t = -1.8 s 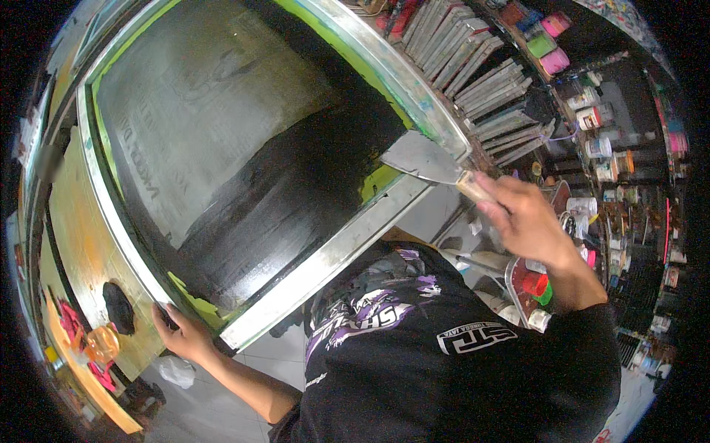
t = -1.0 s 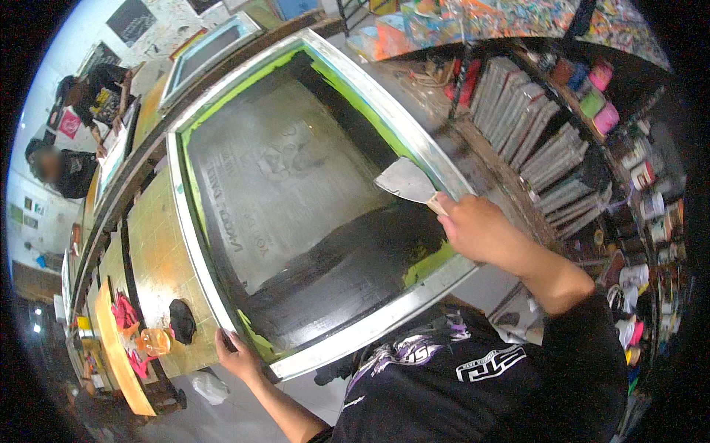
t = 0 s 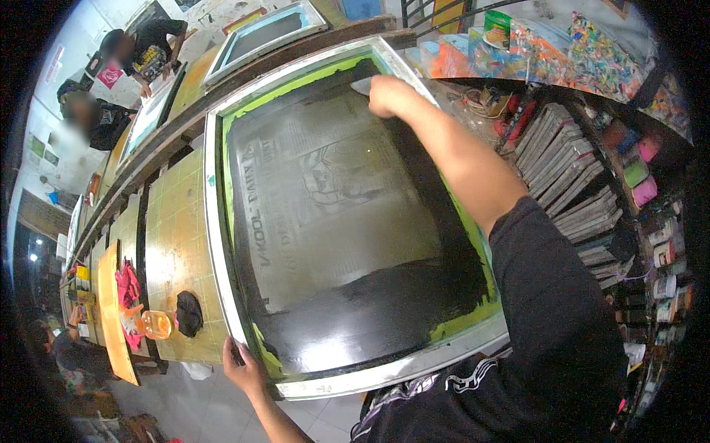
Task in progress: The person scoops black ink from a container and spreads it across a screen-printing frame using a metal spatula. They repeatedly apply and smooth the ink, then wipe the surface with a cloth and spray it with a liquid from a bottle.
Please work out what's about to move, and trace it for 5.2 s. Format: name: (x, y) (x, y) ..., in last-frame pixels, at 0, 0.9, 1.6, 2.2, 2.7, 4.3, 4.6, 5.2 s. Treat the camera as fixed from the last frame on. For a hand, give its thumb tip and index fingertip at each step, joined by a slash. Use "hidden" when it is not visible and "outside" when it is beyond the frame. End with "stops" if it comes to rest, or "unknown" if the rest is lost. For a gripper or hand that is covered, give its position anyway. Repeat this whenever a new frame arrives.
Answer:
metal spatula: (364, 86) (585, 347) (579, 425) (557, 425) hidden hidden hidden hidden
aluminium screen-printing frame with green edging: (346, 216) (334, 196) (338, 205) stops
left hand: (240, 348)/(228, 339) (241, 314)/(220, 303) (510, 418)/(523, 407) (538, 387)/(544, 376) (572, 410)/(580, 400) outside outside outside
right hand: (378, 106)/(377, 102) (552, 383)/(573, 378) (563, 441)/(570, 434) (554, 441)/(556, 433) outside unknown

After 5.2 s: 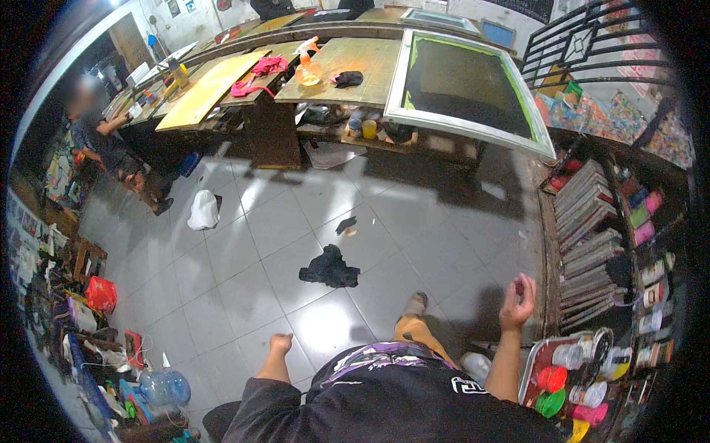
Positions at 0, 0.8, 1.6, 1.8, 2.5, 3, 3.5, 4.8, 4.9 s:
black wiping cloth: (348, 79) (351, 80) (369, 73) (365, 55) (339, 74) (360, 81) (317, 92) (323, 91) (327, 91)
orange spray bottle: (308, 70) (308, 70) (308, 70) (308, 70) (308, 70) (308, 70) (308, 70) (506, 137) (505, 142)
left hand: (294, 336)/(286, 339) (349, 87)/(340, 82) (327, 67)/(358, 60) (323, 73)/(357, 62) (320, 71)/(358, 70) (306, 75)/(344, 70) (312, 88)/(312, 90) (309, 88)/(316, 86) (314, 88)/(321, 86)
right hand: (512, 285)/(519, 275) (454, 109)/(457, 99) (378, 63)/(378, 65) (366, 60)/(365, 58) (346, 82)/(342, 79) (366, 84)/(363, 78) (313, 75)/(315, 82) (492, 113)/(483, 109) (493, 116)/(483, 112)

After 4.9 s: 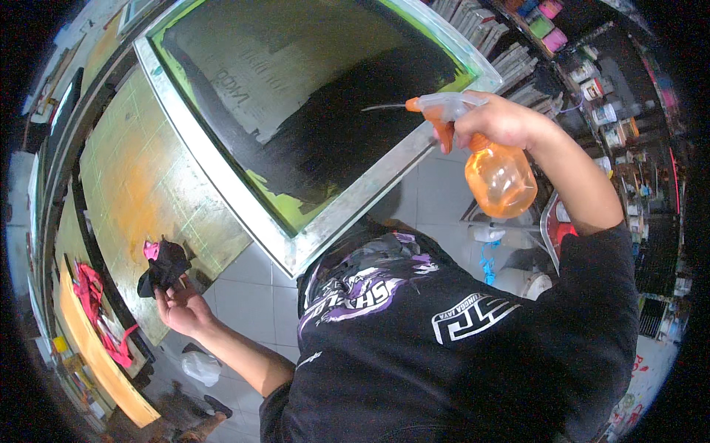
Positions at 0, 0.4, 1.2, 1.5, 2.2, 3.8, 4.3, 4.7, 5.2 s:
aluminium screen-printing frame with green edging: (308, 97) (308, 97) (308, 97) (308, 97) (330, 90) (325, 94) (319, 90) (316, 90) (311, 94)
black wiping cloth: (164, 269) (169, 265) (179, 327) (185, 254) (365, 88) (325, 94) (313, 113) (317, 129) (299, 162)
orange spray bottle: (496, 168) (499, 160) (149, 211) stops
left hand: (155, 290)/(154, 276) (157, 285)/(158, 274) (180, 348)/(166, 338) (234, 278)/(173, 254) (252, 205)/(222, 199) stops
right hand: (466, 141)/(413, 112) (468, 130)/(423, 100) (121, 203)/(107, 161) (192, 275)/(162, 236) (361, 89)/(356, 83) (323, 109)/(315, 109) (307, 119)/(301, 119) (316, 130)/(310, 133) (323, 165)/(317, 176)

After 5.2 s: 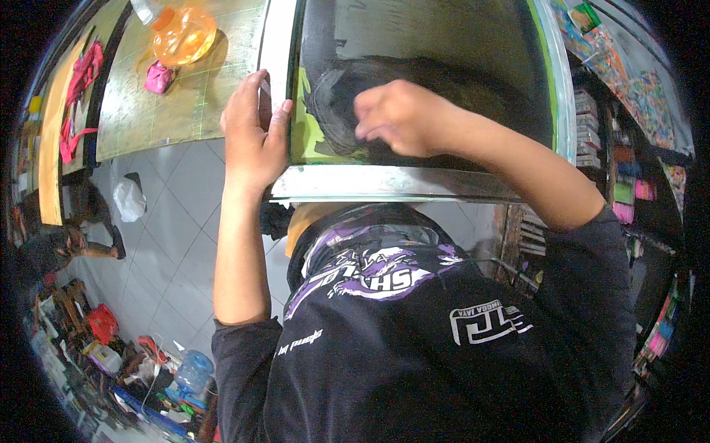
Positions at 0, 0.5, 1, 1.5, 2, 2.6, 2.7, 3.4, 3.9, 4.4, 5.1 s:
aluminium screen-printing frame with green edging: (422, 58) (433, 64) (438, 70) (446, 68) (477, 49) (510, 32) (504, 35) (490, 70) (476, 74) (463, 65) (462, 82)
black wiping cloth: (357, 102) (372, 97) (519, 126) (511, 162) (580, 140) (538, 152) (531, 151) (511, 159) (520, 149) (514, 105) (506, 171)
left hand: (285, 105)/(263, 74) (281, 105)/(260, 76) (268, 162)/(268, 158) (244, 152)/(250, 149) (157, 52)/(187, 39) (263, 145)/(265, 139) (277, 150)/(279, 141) (276, 155)/(279, 143) stops
right hand: (375, 124)/(361, 128) (383, 142)/(370, 141) (517, 139)/(517, 130) (496, 210)/(514, 173) (564, 186)/(587, 141) (508, 211)/(525, 168) (504, 206)/(520, 169) (496, 195)/(516, 163) (537, 151)/(536, 141) (533, 111)/(535, 95) (506, 176)/(508, 164)

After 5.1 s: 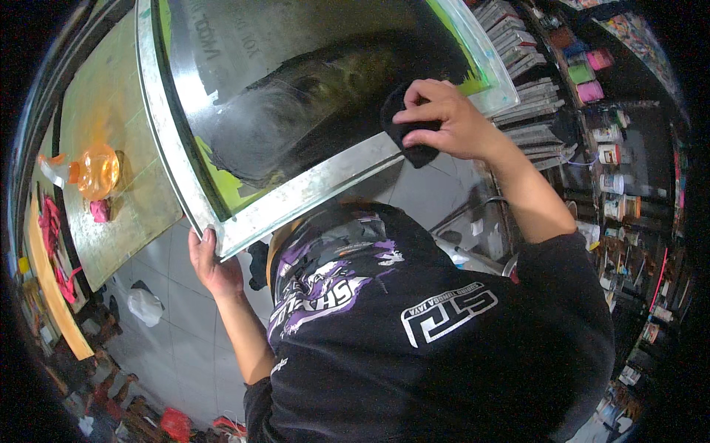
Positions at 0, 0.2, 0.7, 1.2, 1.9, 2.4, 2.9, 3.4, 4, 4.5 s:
black wiping cloth: (408, 124) (420, 111) (424, 57) (311, 98) (320, 98) (282, 113) (302, 100) (298, 105) (390, 58) (448, 23)
right hand: (411, 129)/(407, 116) (418, 114)/(414, 101) (431, 43)/(427, 33) (327, 112)/(309, 110) (346, 115)/(316, 115) (306, 119)/(285, 121) (317, 109)/(305, 110) (323, 110)/(308, 110) (394, 66)/(384, 60) (465, 29)/(454, 19)

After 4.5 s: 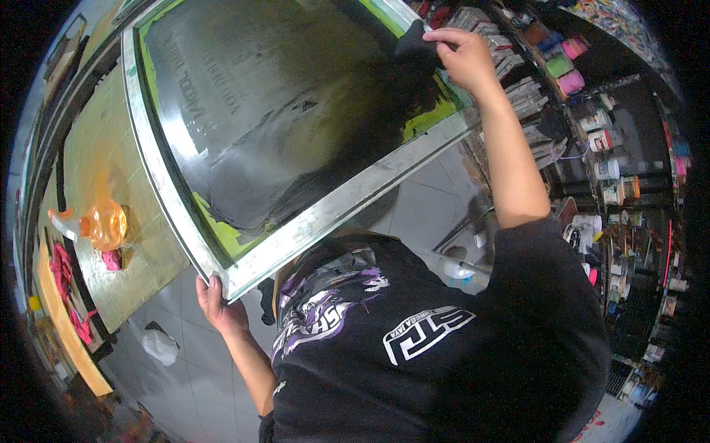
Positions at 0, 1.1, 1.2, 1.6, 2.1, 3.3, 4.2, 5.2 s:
aluminium screen-printing frame with green edging: (288, 111) (284, 98) (283, 95) (283, 85) (277, 82) (260, 72) (271, 81) (251, 103)
black wiping cloth: (415, 50) (405, 63) (405, 60) (403, 54) (379, 28) outside (372, 50) (248, 191)
left hand: (211, 279)/(210, 262) (213, 280)/(207, 261) (214, 280)/(208, 261) (216, 280)/(210, 263) (217, 281)/(214, 266) (224, 293)/(219, 279) (218, 277)/(215, 268) (210, 231)/(206, 222)
right hand: (432, 53)/(420, 45) (392, 105)/(395, 77) (388, 108)/(393, 78) (375, 86)/(387, 57) (355, 52)/(366, 30) outside (406, 59)/(383, 57) (264, 150)/(253, 120)

